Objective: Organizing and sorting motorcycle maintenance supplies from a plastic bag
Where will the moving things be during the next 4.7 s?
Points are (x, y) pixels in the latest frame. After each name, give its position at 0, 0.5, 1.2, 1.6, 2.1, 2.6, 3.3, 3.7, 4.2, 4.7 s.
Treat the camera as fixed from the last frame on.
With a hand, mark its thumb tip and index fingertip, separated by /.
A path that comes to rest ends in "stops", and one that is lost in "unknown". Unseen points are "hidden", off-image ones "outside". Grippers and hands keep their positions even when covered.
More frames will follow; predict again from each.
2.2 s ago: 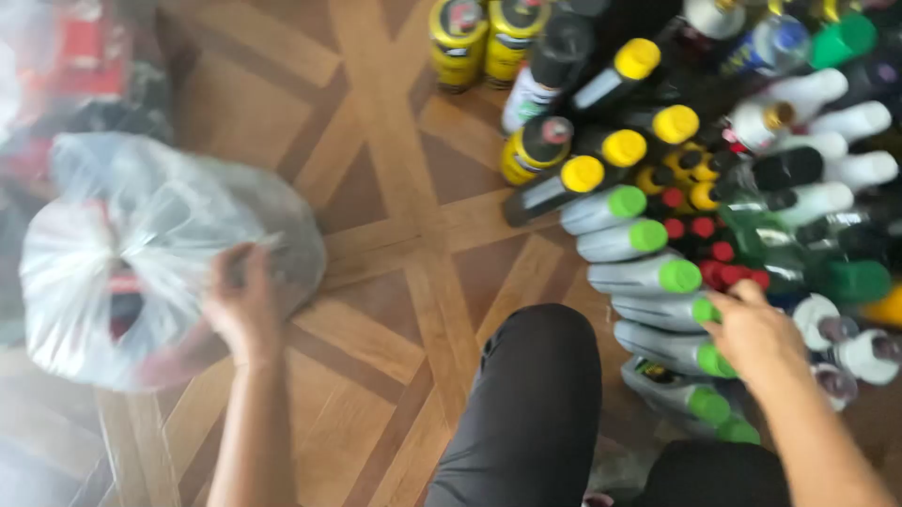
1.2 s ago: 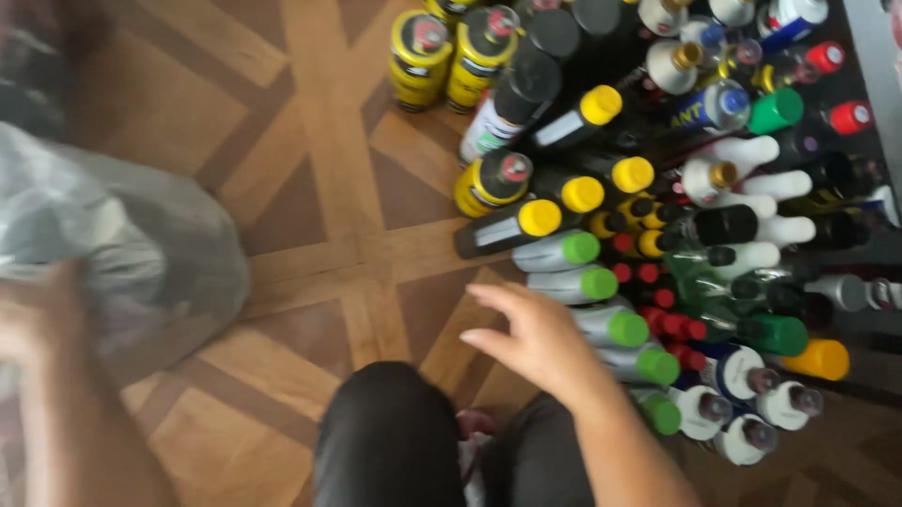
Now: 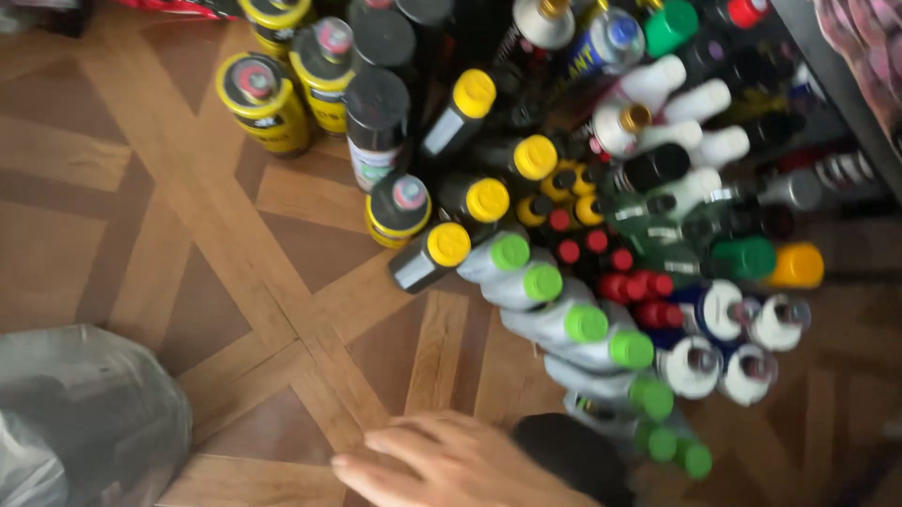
translucent knotted plastic bag of red-capped bottles: hidden hidden (202, 430) (139, 407) (238, 369) (275, 352) (218, 405) (222, 405) (238, 396) (211, 415)
right hand: (383, 503)/(343, 461) outside outside outside (242, 380)/(262, 360) (262, 420)/(263, 382) (229, 429)/(256, 383) (251, 396)/(271, 379) (263, 401)/(265, 388) (260, 393)/(264, 395)

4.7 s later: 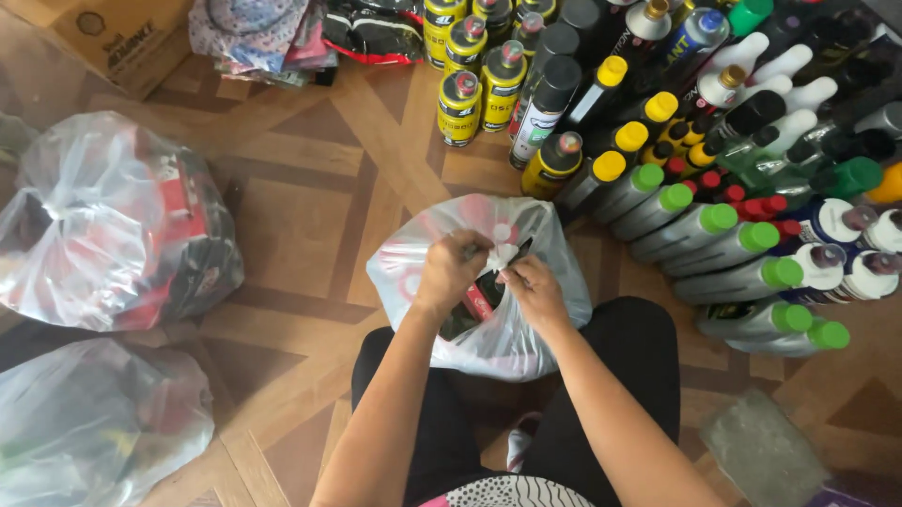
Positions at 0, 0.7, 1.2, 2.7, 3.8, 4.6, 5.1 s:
translucent knotted plastic bag of red-capped bottles: (479, 284) (480, 284) (475, 286) (483, 286) (463, 291) (471, 303) (466, 303)
left hand: (486, 258)/(492, 248) (493, 271)/(485, 268) (504, 272)/(497, 248) (492, 276)/(496, 271) (483, 279)/(483, 277) (484, 287)/(485, 287) (480, 284)/(481, 287)

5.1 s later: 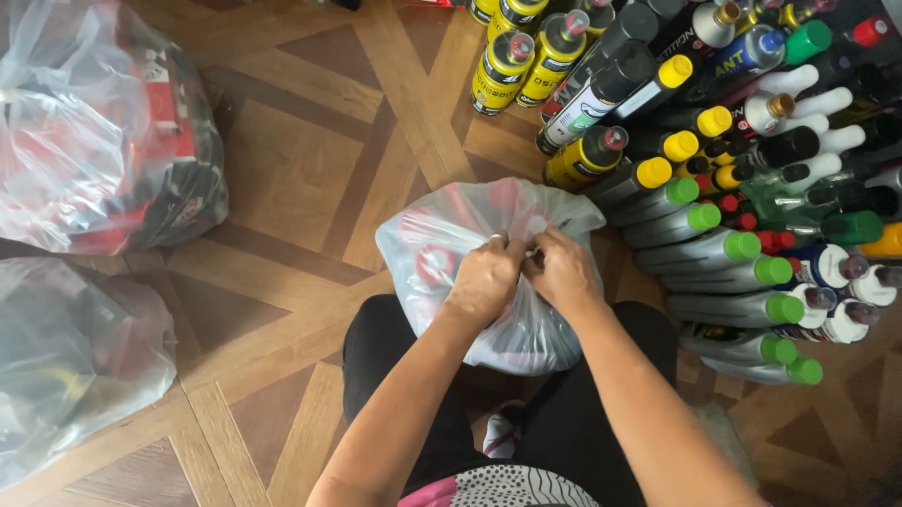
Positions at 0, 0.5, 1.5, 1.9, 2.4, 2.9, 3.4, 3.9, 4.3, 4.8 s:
translucent knotted plastic bag of red-capped bottles: (490, 272) (492, 263) (490, 266) (491, 268) (498, 281) (533, 261) (522, 271) (537, 261) (542, 286) (520, 299)
left hand: (514, 257)/(514, 259) (512, 258)/(508, 253) (511, 265)/(504, 256) (511, 264)/(502, 253) (517, 289)/(519, 268) (523, 257)/(538, 247) (518, 271)/(524, 263) (540, 272)/(544, 267) (524, 293)/(533, 280) (491, 284)/(509, 280)
right hand: (523, 260)/(532, 253) (528, 273)/(527, 255) (517, 260)/(532, 251) (512, 254)/(535, 249) (540, 288)/(540, 277) (559, 272)/(559, 264) (555, 282)/(557, 272) (543, 280)/(555, 270) (528, 299)/(549, 285) (516, 301)/(531, 302)

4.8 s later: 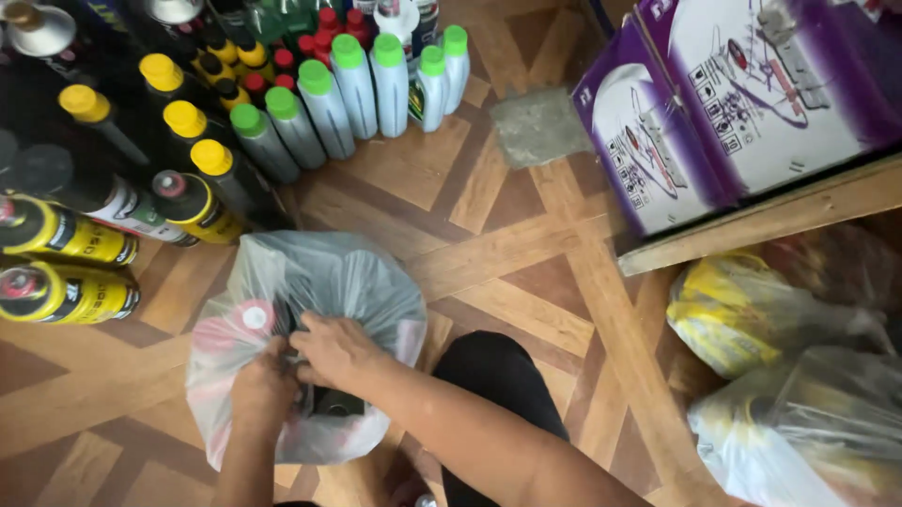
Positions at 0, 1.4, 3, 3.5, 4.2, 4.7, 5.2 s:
translucent knotted plastic bag of red-capped bottles: (306, 345) (284, 360) hidden hidden hidden hidden hidden
translucent plastic bag of gear oil and yellow boxes: (803, 430) (803, 430) (803, 430) outside outside outside (850, 490)
left hand: (288, 369)/(288, 345) (317, 351)/(287, 341) unknown
right hand: (301, 363)/(303, 346) (367, 326)/(424, 319) (481, 313)/(492, 288) (893, 444)/(890, 444) outside/(843, 498) outside (623, 467)/(637, 430)

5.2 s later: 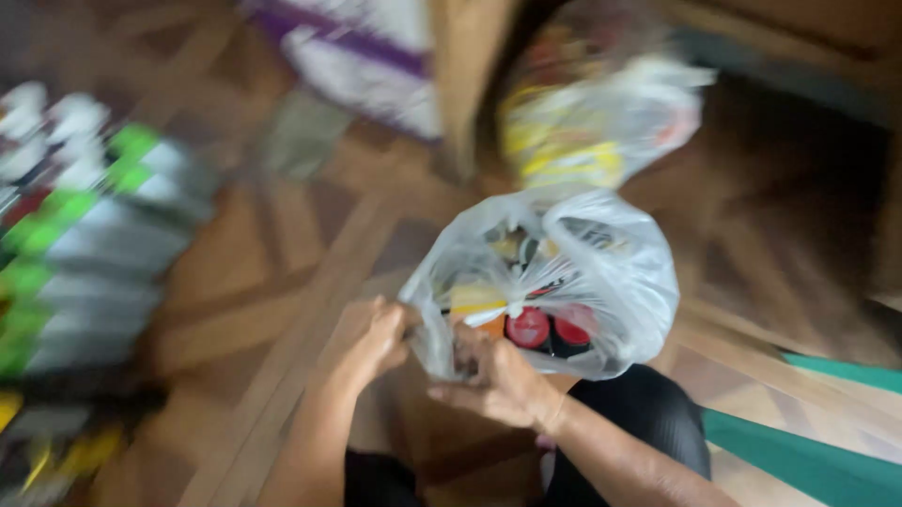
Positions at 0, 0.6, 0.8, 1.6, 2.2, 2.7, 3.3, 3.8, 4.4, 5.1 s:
translucent plastic bag of gear oil and yellow boxes: (543, 284) (207, 379) (150, 418) (181, 371) (141, 366) (190, 399) (197, 398) (203, 379) (180, 404) (186, 395)
left hand: (399, 347)/(406, 336) (152, 448)/(145, 447) (140, 460)/(139, 462) (195, 366)/(190, 363) (199, 357)/(181, 352) (273, 347)/(252, 343) (273, 347)/(260, 347) (280, 345)/(267, 341) (269, 356)/(249, 358) (264, 354)/(238, 346)
right hand: (441, 399)/(442, 353) (227, 447)/(222, 427) (221, 369)/(208, 351) (224, 354)/(225, 342) (200, 342)/(195, 334) (272, 341)/(277, 327) (278, 338)/(276, 331) (281, 336)/(280, 328) (276, 345)/(280, 331) (402, 425)/(410, 418)

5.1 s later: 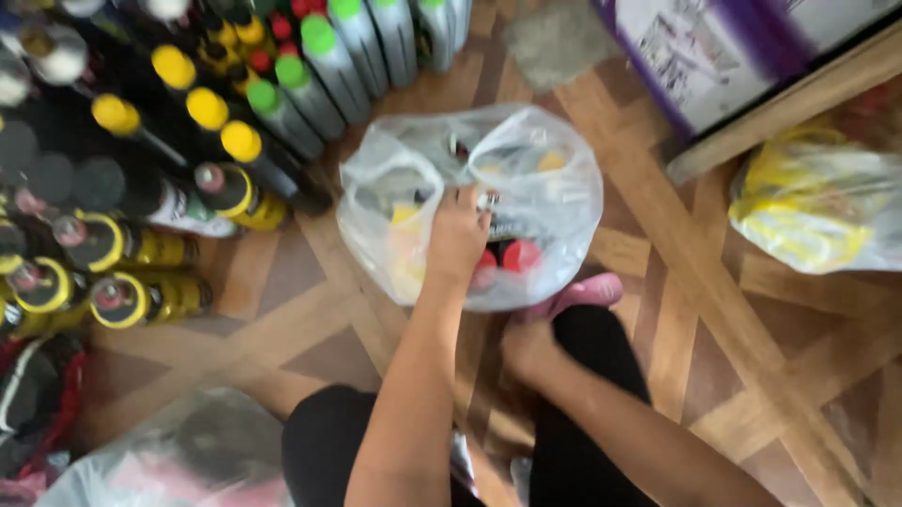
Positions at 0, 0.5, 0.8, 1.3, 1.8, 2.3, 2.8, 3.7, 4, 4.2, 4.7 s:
translucent plastic bag of gear oil and yellow boxes: (472, 207) (484, 209) (481, 189) (481, 190) (477, 200) (489, 189) (474, 199) (475, 223) (475, 213) (480, 228) (468, 245)
left hand: (487, 212)/(478, 191) (477, 204)/(472, 186) (471, 187)/(470, 173) (468, 188)/(468, 177) (470, 201)/(468, 190) (493, 219)/(491, 209) (482, 224)/(482, 214) (497, 237)/(485, 233) (488, 247)/(476, 238) (446, 270)/(443, 261) (378, 372)/(374, 371)
right hand: (508, 342)/(516, 341) (444, 371)/(437, 353) (426, 353)/(428, 333) (426, 343)/(424, 328) (457, 334)/(454, 326) (515, 213)/(511, 201) (489, 217)/(486, 207) (500, 218)/(494, 212) (515, 200)/(513, 192) (549, 244)/(555, 216) (707, 335)/(704, 324)

